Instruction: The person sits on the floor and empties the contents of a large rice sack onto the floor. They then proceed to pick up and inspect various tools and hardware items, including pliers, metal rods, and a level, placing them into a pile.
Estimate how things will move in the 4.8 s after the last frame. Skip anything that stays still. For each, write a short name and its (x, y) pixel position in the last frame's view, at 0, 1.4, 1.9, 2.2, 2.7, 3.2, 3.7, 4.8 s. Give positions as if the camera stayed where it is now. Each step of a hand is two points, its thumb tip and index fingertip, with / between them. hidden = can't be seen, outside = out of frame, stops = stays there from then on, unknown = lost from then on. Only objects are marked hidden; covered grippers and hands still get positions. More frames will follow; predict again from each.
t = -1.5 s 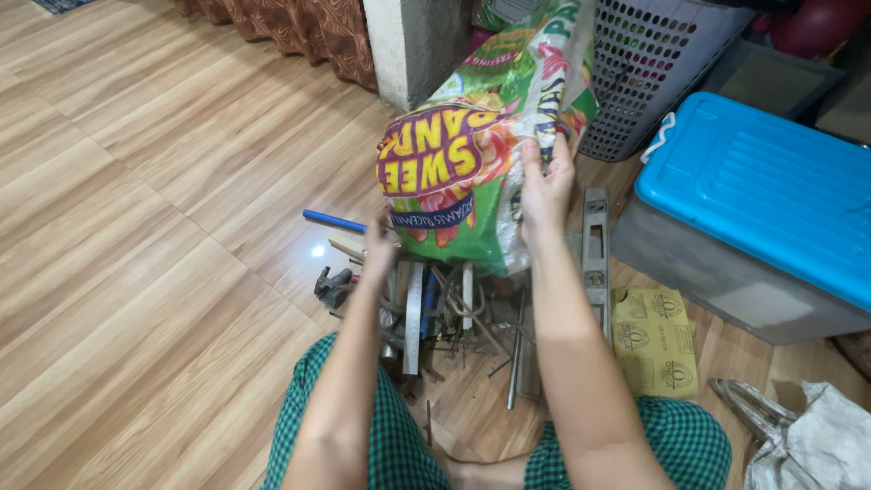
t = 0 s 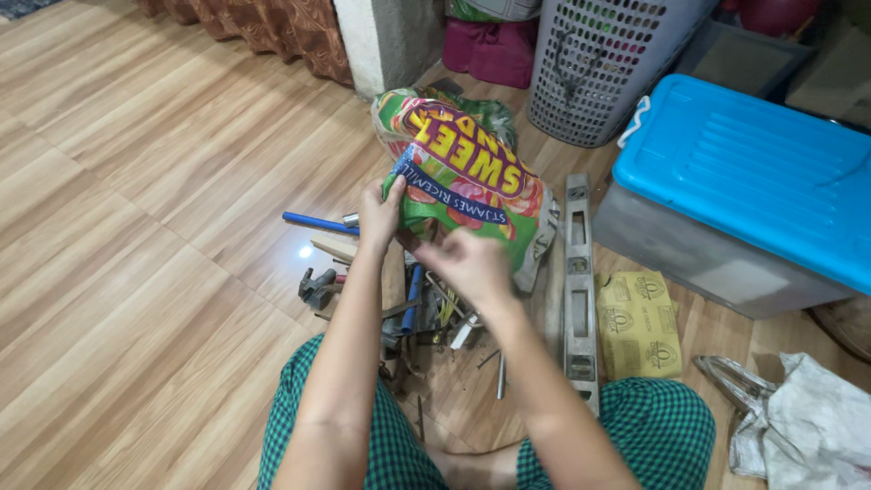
green printed rice sack: (465, 177) (482, 181) (482, 174) (484, 173) (473, 172) (482, 169) (485, 176) (434, 179)
bent white plastic strip: hidden hidden (468, 219) (473, 281) (422, 305) (461, 287) stops
black plug with white adapter and cord: hidden hidden hidden hidden hidden hidden (499, 267) (477, 326)
steel try square: hidden (528, 314) (384, 270) (384, 270) (384, 270) (384, 270) (384, 270) hidden
left hand: (404, 177)/(402, 188) (412, 210)/(415, 211) (411, 224)/(403, 203) (414, 202)/(404, 166) (383, 180)/(374, 155) (410, 180)/(405, 131) (414, 188)/(421, 141) (327, 250)/(304, 221)
right hand: (426, 254)/(446, 251) (448, 277)/(441, 267) (474, 225)/(470, 217) (440, 368)/(444, 364) (426, 463)/(429, 458) (497, 279)/(495, 266) (497, 298)/(512, 267) (487, 188)/(494, 167)

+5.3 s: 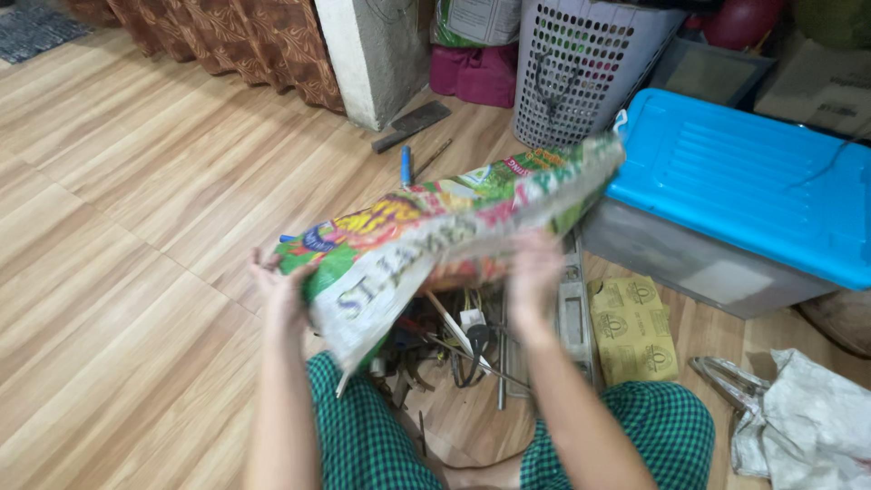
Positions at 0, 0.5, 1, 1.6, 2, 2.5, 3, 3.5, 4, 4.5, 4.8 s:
green printed rice sack: (438, 238) (412, 267) (436, 134) (399, 128) (453, 142) (397, 161) (343, 202) (353, 205) (368, 213) (369, 211) (361, 212)
left hand: (315, 263)/(256, 245) (276, 315)/(268, 286) (302, 258)/(268, 257) (291, 264)/(322, 273) (280, 269)/(290, 264) (101, 267)/(122, 256) (402, 227)/(378, 201) (268, 247)/(265, 212) (316, 250)/(318, 243) (272, 257)/(279, 254) (304, 277)/(282, 245)
right hand: (522, 248)/(511, 243) (583, 196)/(599, 189) (632, 32)/(657, 5) (623, 51)/(651, 15) (710, 104)/(697, 85) (611, 99)/(617, 93) (407, 273)/(432, 212) (456, 164)/(458, 151) (431, 221)/(426, 221) (478, 220)/(469, 224) (451, 244)/(462, 212)

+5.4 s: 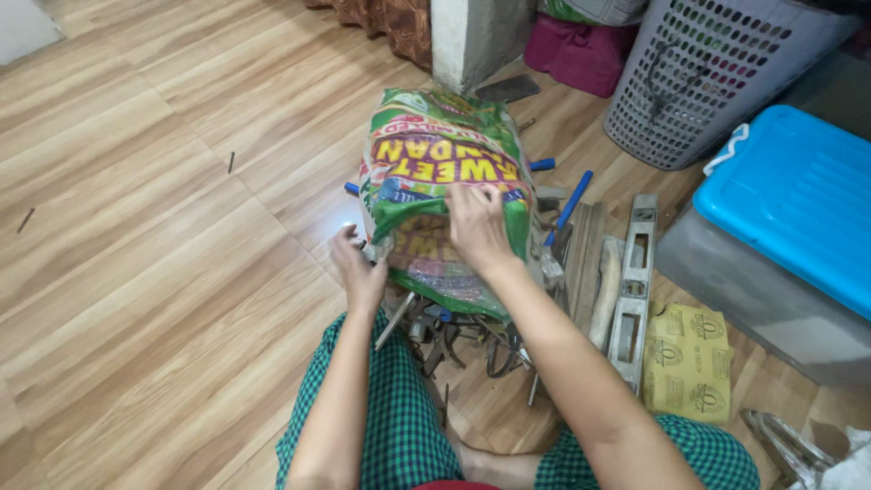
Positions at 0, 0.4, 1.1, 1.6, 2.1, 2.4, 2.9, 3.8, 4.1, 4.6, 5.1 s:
green printed rice sack: (449, 191) (450, 182) (448, 205) (460, 204) (471, 186) (474, 184) (472, 194) (448, 190) (465, 215) (460, 184) (466, 188)
left hand: (382, 252)/(359, 229) (376, 259)/(380, 251) (377, 268)/(359, 246) (393, 263)/(378, 267) (361, 224)/(378, 214) (381, 243)/(347, 225) (478, 209)/(476, 211) (392, 253)/(381, 250) (381, 258)/(379, 229) (374, 283)/(365, 288) (418, 236)/(420, 233)
right hand: (450, 202)/(448, 199) (450, 227)/(450, 232) (465, 182)/(473, 180) (525, 275)/(529, 276) (595, 231)/(577, 230) (585, 240)/(582, 233) (573, 251)/(555, 254) (473, 253)/(477, 251) (538, 215)/(526, 221) (468, 242)/(490, 200) (455, 212)/(460, 227)

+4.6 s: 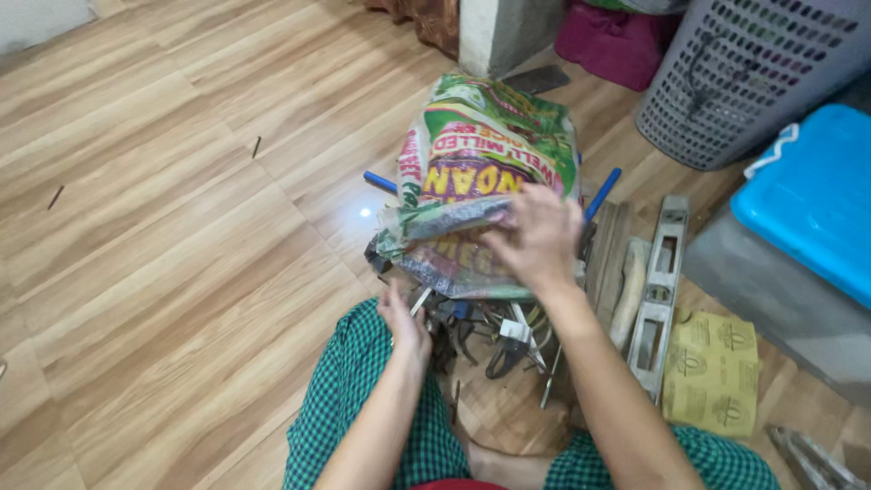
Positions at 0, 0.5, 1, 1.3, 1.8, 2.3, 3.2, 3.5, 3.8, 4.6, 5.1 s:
green printed rice sack: (487, 184) (493, 187) (490, 207) (477, 201) (481, 195) (494, 194) (504, 207) (508, 208) (500, 209) (662, 191) (681, 216)
left hand: (394, 278)/(385, 282) (441, 233)/(443, 230) (405, 235)/(405, 229) (409, 232)/(392, 234) (386, 249)/(401, 242) (412, 246)/(379, 219) (380, 206)/(381, 199) (446, 278)/(451, 277) (420, 246)/(425, 231) (535, 217)/(551, 159) (577, 194)/(598, 146)
right hand: (492, 244)/(517, 201) (480, 212)/(484, 227) (568, 149)/(548, 169) (551, 238)/(610, 229) (592, 264)/(578, 256) (605, 244)/(596, 235) (613, 257)/(606, 253) (499, 261)/(529, 223) (531, 213)/(528, 216) (740, 242)/(805, 234) (608, 252)/(613, 208)

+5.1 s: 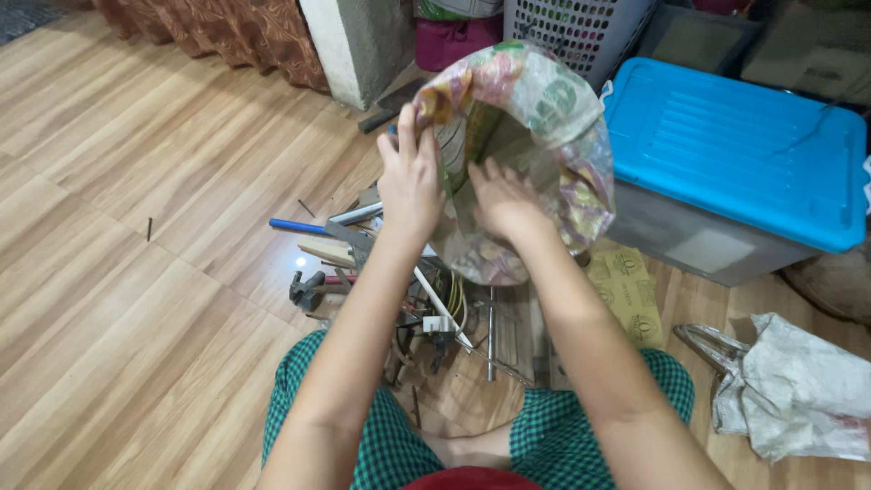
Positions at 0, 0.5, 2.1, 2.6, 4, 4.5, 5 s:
green printed rice sack: (514, 161) (505, 103) (430, 120) (400, 113) (475, 132) (481, 130) (477, 138)
metal spirit level: (525, 238) (525, 238) (515, 264) (581, 232) (486, 207) (490, 199) (488, 241)
left hand: (425, 166)/(425, 120) (403, 62)/(414, 36) (364, 65)/(378, 44) (371, 139)/(385, 102) (430, 140)/(444, 123) (436, 95)/(448, 84) (439, 99)/(457, 66)
right hand: (477, 209)/(470, 172) (520, 139)/(518, 131) (516, 270)/(526, 243) (601, 321)/(597, 289) (513, 233)/(495, 235) (544, 206)/(521, 213) (537, 328)/(577, 324)

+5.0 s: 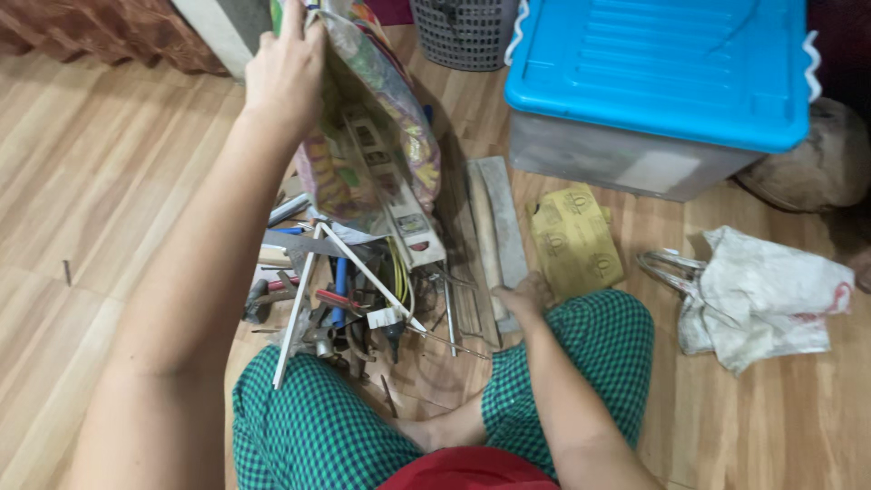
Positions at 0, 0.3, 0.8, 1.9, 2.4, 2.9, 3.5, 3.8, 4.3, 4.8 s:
green printed rice sack: (365, 116) (363, 114) (362, 112) (355, 80) (340, 71) (336, 85) (336, 95) (345, 105) (343, 106) (339, 111)
wooden plastering float: (495, 238) (490, 241) (488, 225) (476, 269) (381, 178) (370, 155) stops
long wooden stick: (474, 259) (474, 259) (474, 259) (474, 259) (474, 259) (474, 259) (474, 259) (474, 259) (503, 230) (432, 318)
left hand: (305, 79)/(313, 33) (312, 83)/(321, 30) (320, 102)/(327, 47) (358, 123)/(366, 93) (311, 158)/(331, 107) (318, 135)/(336, 95) (307, 143)/(321, 102) (309, 148)/(325, 104) (303, 165)/(317, 102) (314, 165)/(323, 97)
right hand: (494, 292)/(533, 277) (490, 295)/(520, 280) (516, 262)/(527, 244) (535, 266)/(545, 233) (420, 170)/(426, 161) (400, 179)/(417, 165) (439, 192)/(432, 191) (469, 285)/(495, 261) (511, 275)/(515, 262) (491, 364)/(474, 364)

